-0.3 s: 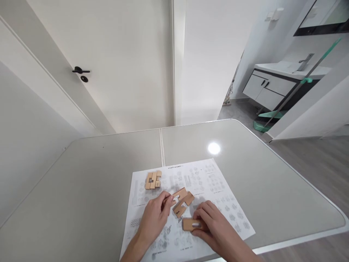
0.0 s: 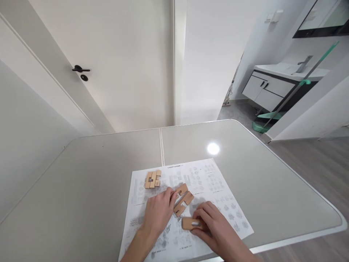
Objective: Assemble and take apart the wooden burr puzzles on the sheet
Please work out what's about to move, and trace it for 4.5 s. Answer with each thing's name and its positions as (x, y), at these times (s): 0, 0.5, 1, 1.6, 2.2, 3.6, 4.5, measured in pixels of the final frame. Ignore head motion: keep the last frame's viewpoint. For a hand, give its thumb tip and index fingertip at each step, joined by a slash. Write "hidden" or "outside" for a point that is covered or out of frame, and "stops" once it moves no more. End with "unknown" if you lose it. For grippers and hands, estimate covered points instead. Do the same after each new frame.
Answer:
slotted wooden puzzle piece: (194, 223) (196, 225) (207, 213) (208, 204) (207, 202) (201, 204) (201, 205)
notched wooden puzzle piece: (184, 204) (185, 202) (186, 205) (195, 210) (194, 209) (189, 213) (191, 214)
left hand: (175, 193)/(173, 200) (182, 207)/(178, 209) (182, 205)/(180, 218) (190, 210)/(190, 220) (189, 211)/(191, 222) (185, 215)/(186, 221) (189, 214)/(194, 215)
right hand: (197, 227)/(196, 224) (199, 229)/(197, 225) (205, 215)/(204, 222) (203, 209)/(199, 194) (203, 211)/(201, 189) (201, 212)/(199, 190) (202, 216)/(197, 192)

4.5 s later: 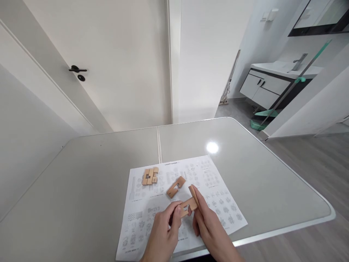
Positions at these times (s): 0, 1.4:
slotted wooden puzzle piece: (196, 199) (188, 201)
right hand: (196, 209)/(192, 187) (189, 209)/(183, 189)

